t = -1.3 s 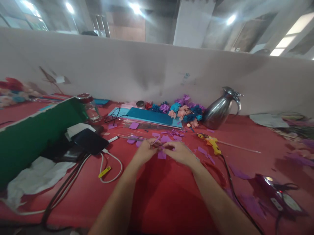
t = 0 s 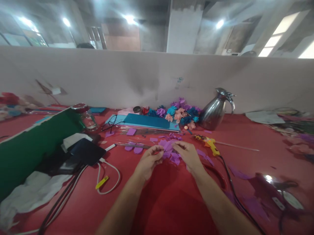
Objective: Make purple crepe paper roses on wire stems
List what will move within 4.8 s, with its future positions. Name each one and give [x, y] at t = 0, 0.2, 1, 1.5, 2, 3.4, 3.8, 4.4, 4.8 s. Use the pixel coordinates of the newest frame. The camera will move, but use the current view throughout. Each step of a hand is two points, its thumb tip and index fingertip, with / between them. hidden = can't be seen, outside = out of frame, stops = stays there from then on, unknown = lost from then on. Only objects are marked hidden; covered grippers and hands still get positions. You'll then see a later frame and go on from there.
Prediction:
left hand: [166, 153]/[163, 150] [166, 154]/[163, 151] [166, 154]/[163, 152] [165, 154]/[163, 152] [166, 155]/[163, 154] [168, 151]/[167, 153] [166, 150]/[165, 153] [168, 153]/[167, 159] [168, 154]/[168, 155]
right hand: [172, 145]/[170, 147] [171, 145]/[170, 147] [170, 146]/[169, 147] [170, 147]/[169, 148] [169, 151]/[166, 150] [170, 150]/[168, 151] [169, 150]/[171, 154] [169, 151]/[170, 152] [170, 151]/[169, 153]

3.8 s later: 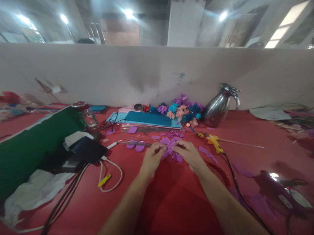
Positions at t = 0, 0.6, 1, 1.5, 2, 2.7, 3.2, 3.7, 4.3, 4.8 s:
small purple crepe paper petal: [170, 148] [170, 148] [171, 149] [170, 150] [170, 150] [163, 150] [163, 150] [164, 150] stops
left hand: [168, 148]/[167, 150] [170, 150]/[169, 156] [171, 152]/[171, 153] [170, 152]/[170, 154] [169, 152]/[168, 151] [162, 147]/[162, 147] [163, 150]/[162, 151] [165, 150]/[162, 151] [167, 153]/[162, 153] [166, 150]/[164, 151]
right hand: [172, 148]/[174, 152] [172, 148]/[172, 150] [172, 149]/[171, 151] [171, 149]/[170, 151] [171, 146]/[170, 145] [165, 154]/[161, 154] [164, 156]/[159, 157] [165, 156]/[160, 159] [164, 156]/[159, 160] [163, 156]/[157, 158]

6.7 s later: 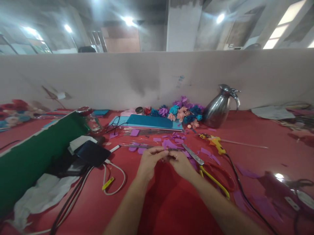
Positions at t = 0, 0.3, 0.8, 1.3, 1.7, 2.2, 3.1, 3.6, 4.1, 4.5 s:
small purple crepe paper petal: [167, 151] [167, 152] [167, 152] [166, 151] [151, 138] [145, 138] [159, 146] [152, 143] stops
large purple crepe paper rose: hidden hidden [212, 157] [212, 157] [212, 157] [207, 157] [185, 150] [179, 145] [208, 133] [266, 135]
left hand: [169, 153]/[168, 153] [166, 152]/[165, 154] [168, 153]/[165, 154] [167, 152]/[165, 154] [159, 144]/[153, 145] [158, 143]/[154, 144] [172, 154]/[172, 151] [168, 150]/[165, 142] [166, 148]/[163, 144] [166, 147]/[163, 144]
right hand: [168, 159]/[164, 163] [163, 159]/[159, 160] [163, 159]/[158, 159] [164, 158]/[158, 159] [178, 148]/[174, 151] [206, 149]/[210, 153] [187, 147]/[188, 149] [186, 143]/[187, 146] [212, 133]/[215, 135] [233, 125]/[241, 123]

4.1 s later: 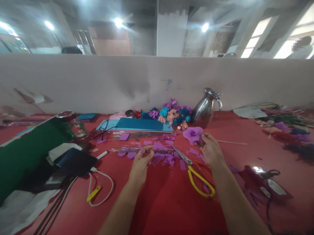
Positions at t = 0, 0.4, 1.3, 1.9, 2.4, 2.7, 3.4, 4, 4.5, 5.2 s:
small purple crepe paper petal: [140, 146] [142, 146] [137, 142] [146, 148] [126, 147] [129, 150] [132, 148] stops
large purple crepe paper rose: [193, 135] [242, 134] [235, 139] hidden hidden hidden hidden hidden hidden hidden
turquoise crepe paper rose: [164, 113] [164, 113] [164, 113] [164, 113] [164, 113] [162, 113] [163, 110] [163, 106] [183, 94] [199, 110]
left hand: [155, 152]/[153, 148] [155, 151]/[153, 148] [143, 145]/[148, 147] [149, 149]/[151, 151] [136, 145]/[138, 149] [138, 146]/[141, 150] [143, 146]/[144, 152] stops
right hand: [199, 135]/[201, 136] [216, 126]/[223, 124] [154, 155]/[150, 158] [152, 158]/[146, 157] [167, 116]/[166, 117] [164, 114]/[164, 115] [167, 108]/[168, 109] [170, 104]/[172, 104] [196, 93]/[194, 95] [163, 121]/[162, 121]

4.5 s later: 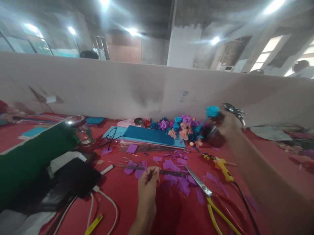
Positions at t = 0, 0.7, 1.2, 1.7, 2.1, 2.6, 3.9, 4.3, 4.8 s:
small purple crepe paper petal: [145, 166] [146, 166] [146, 167] [145, 166] [145, 166] [146, 166] [147, 160] [163, 169] [171, 178]
turquoise crepe paper rose: [212, 112] [245, 140] [245, 140] [245, 140] [245, 140] hidden hidden hidden hidden
left hand: [159, 168]/[159, 174] [159, 168]/[158, 175] [158, 168]/[159, 174] [159, 167]/[158, 173] [158, 168]/[158, 174] [159, 168]/[158, 174] [154, 167]/[158, 165] [172, 175]/[175, 171] [173, 181]/[172, 177]
right hand: [220, 109]/[217, 111] [177, 135]/[176, 135] [181, 130]/[178, 128] [168, 137]/[166, 135] [177, 126]/[178, 126] [184, 119]/[184, 120] [171, 179]/[165, 171] [170, 193]/[164, 179] [172, 181]/[164, 178]

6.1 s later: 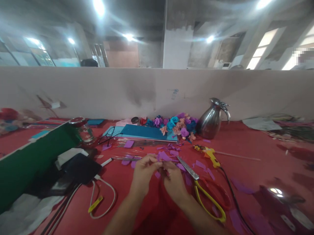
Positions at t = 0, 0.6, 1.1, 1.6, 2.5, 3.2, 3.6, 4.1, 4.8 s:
small purple crepe paper petal: [160, 163] [121, 152] [119, 152] [127, 154] [124, 158] [125, 157] stops
left hand: [162, 163]/[158, 165] [135, 150]/[135, 156] [134, 152]/[133, 153] [137, 153]/[138, 159] [129, 161]/[130, 161] unknown
right hand: [161, 168]/[154, 170] [152, 181]/[153, 188] [151, 190]/[143, 187] [149, 191]/[147, 195] [153, 184]/[150, 188] [148, 192]/[147, 196] [146, 184]/[142, 181] [139, 178]/[138, 168] [138, 177]/[137, 167]

